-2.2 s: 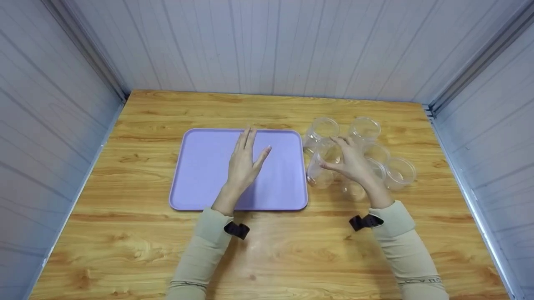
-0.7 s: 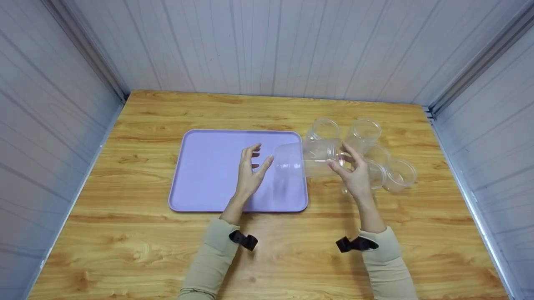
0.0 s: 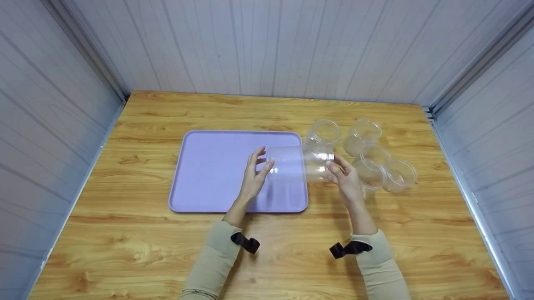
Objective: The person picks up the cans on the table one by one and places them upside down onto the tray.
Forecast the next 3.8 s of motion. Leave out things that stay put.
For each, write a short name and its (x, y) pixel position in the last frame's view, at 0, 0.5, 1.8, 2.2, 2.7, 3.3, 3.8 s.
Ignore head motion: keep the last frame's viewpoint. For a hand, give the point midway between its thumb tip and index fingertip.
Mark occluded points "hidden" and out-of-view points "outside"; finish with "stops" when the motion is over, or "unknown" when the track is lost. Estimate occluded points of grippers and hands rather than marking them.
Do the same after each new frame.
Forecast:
tall clear plastic jar: (300, 164) (297, 164) (285, 163) (267, 160) (252, 158) (233, 156) (221, 151)
left hand: (266, 152) (265, 153) (253, 149) (245, 145) (234, 140) (223, 135) (213, 130)
right hand: (327, 157) (324, 159) (318, 158) (322, 159) (335, 155) (348, 158) (353, 165)

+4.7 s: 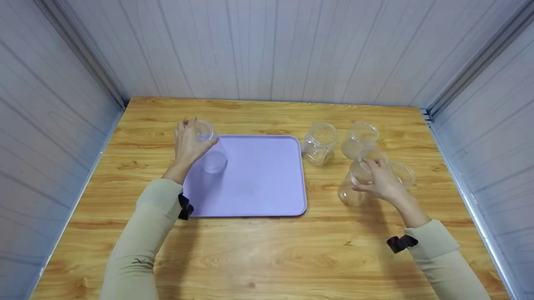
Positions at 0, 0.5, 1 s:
left hand: (204, 126) (199, 122) (196, 117)

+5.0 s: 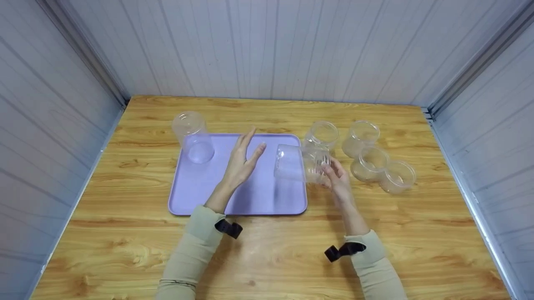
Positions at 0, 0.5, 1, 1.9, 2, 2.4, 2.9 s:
medium round clear plastic jar: (302, 164) (299, 165) (295, 166) (291, 164) (291, 164) (283, 160) (268, 155)
left hand: (257, 134) (267, 146) (272, 151) (271, 153) (270, 152) (264, 148) (256, 141)
right hand: (322, 159) (316, 159) (314, 160) (308, 157) (309, 157) (309, 151) (308, 144)

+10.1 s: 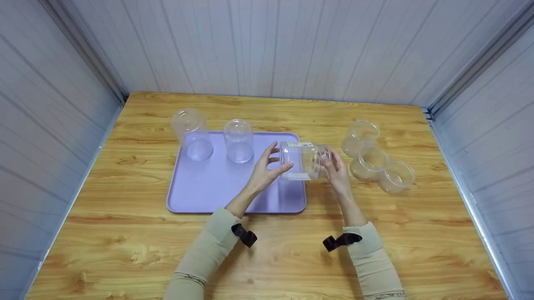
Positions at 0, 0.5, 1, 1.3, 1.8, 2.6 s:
square clear jar with label: (305, 161) (303, 162) (301, 162) (299, 162) (291, 158) (286, 155)
right hand: (322, 151) (319, 151) (319, 154) (323, 155) (328, 156) (341, 153)

